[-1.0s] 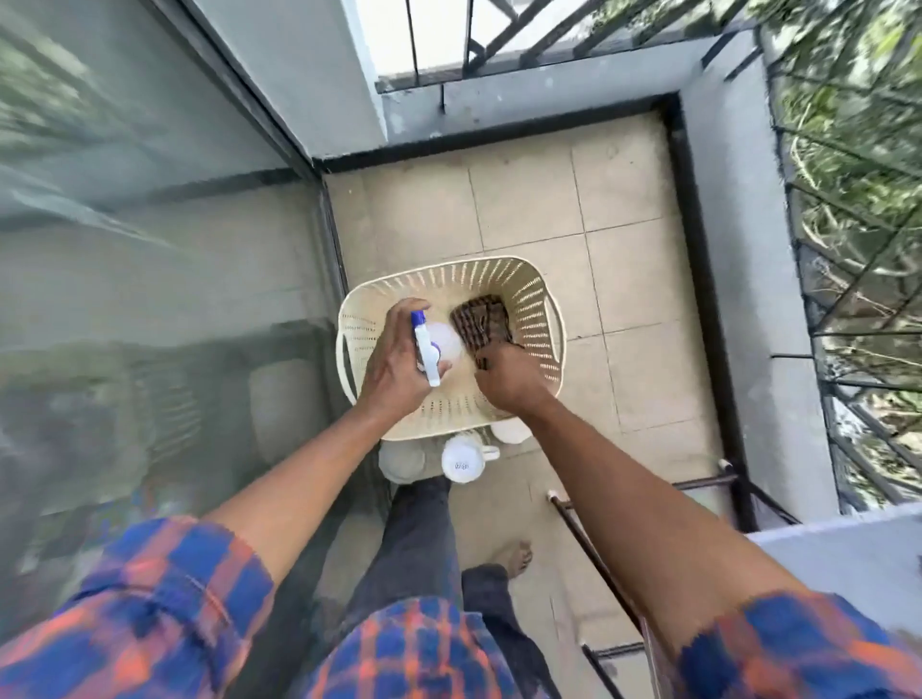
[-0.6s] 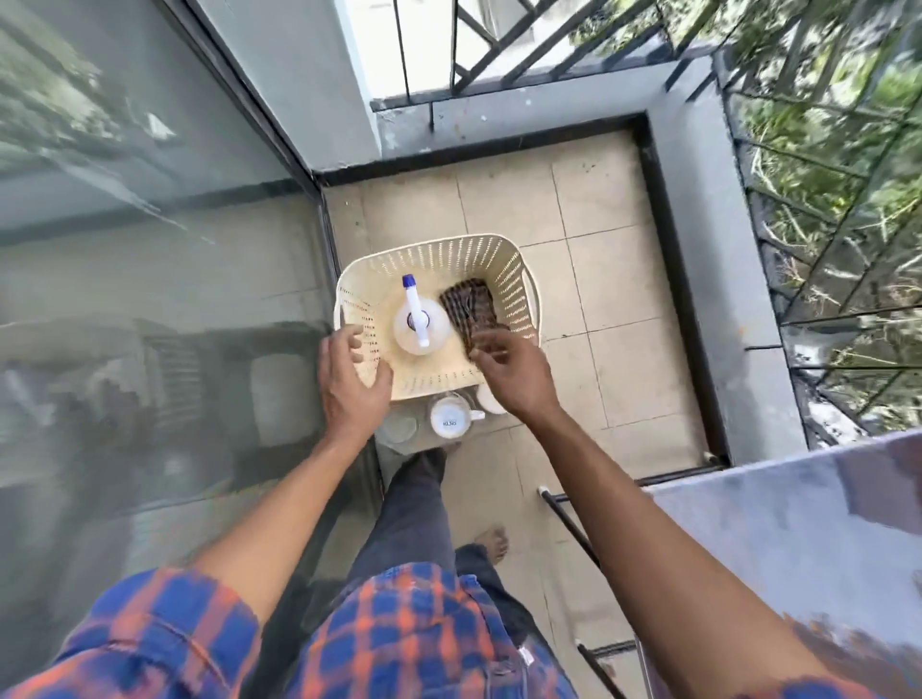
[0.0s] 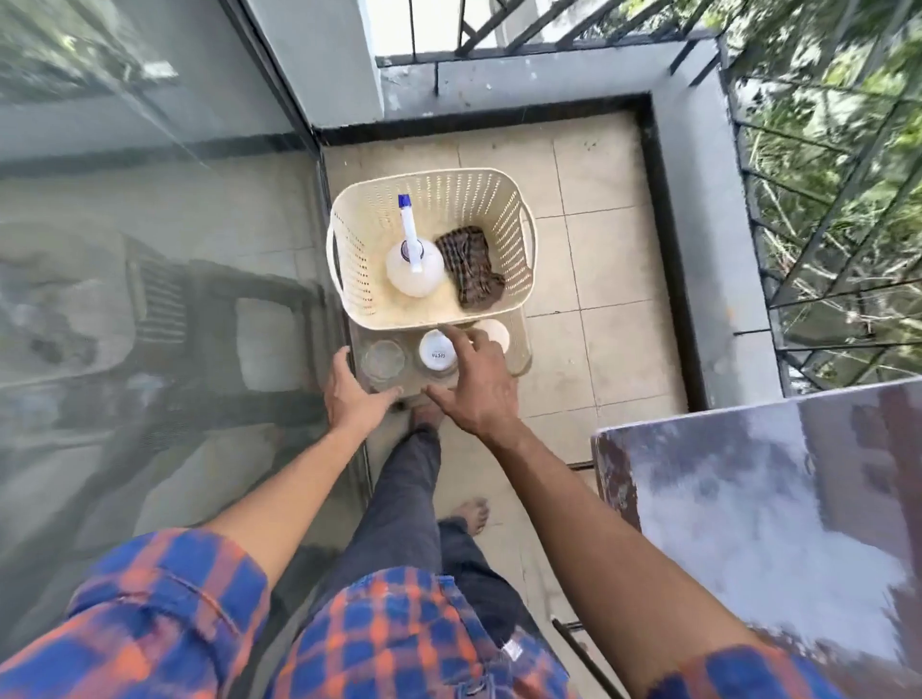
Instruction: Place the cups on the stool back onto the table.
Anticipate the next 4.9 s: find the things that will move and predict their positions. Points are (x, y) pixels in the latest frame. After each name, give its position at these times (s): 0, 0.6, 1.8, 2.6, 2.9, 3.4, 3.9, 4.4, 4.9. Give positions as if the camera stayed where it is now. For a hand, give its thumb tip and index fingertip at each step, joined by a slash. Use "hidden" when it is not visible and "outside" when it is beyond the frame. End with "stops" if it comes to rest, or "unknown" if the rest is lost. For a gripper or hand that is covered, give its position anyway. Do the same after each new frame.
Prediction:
tall clear glass: (382, 362) (386, 359) (821, 546) outside outside outside stops
small white mug with handle: (438, 350) (441, 351) outside outside outside outside stops
left hand: (400, 390)/(346, 350) (412, 375)/(370, 338) (826, 580)/(841, 498) outside outside outside (594, 390)/(599, 381) (431, 428)/(423, 410) (449, 391)/(400, 348)
right hand: (429, 391)/(444, 328) (441, 372)/(444, 329) outside outside outside outside (739, 538)/(752, 517) (562, 458)/(552, 426) (482, 367)/(502, 331)

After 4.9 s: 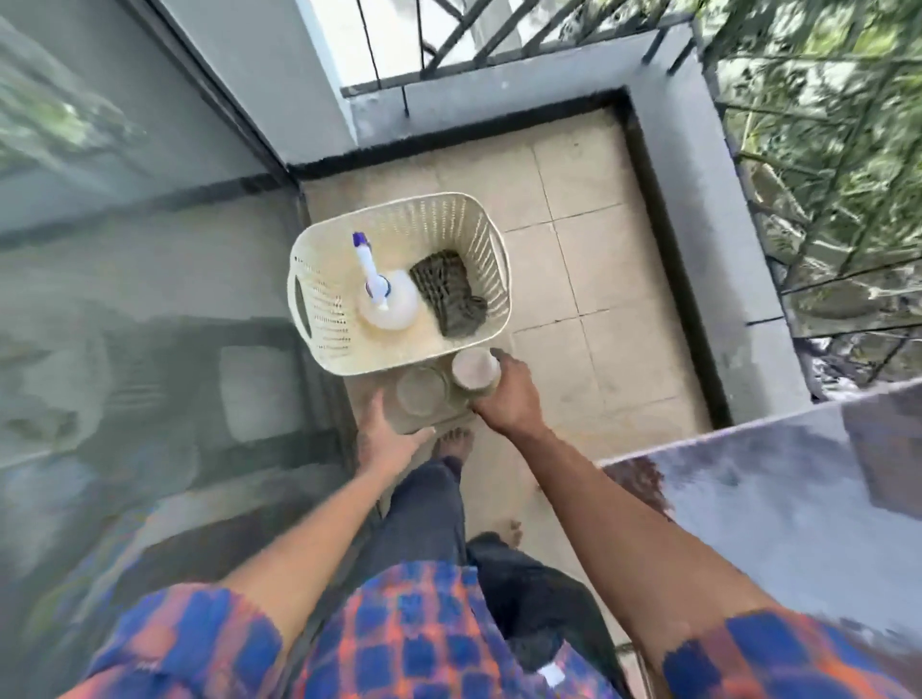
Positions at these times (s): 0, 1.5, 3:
clear glass: (419, 392) (778, 525) outside
plain white cup: (475, 370) (884, 688) outside
left hand: (435, 429)/(381, 388) (813, 591)/(757, 487) outside
right hand: (465, 402)/(485, 359) outside outside

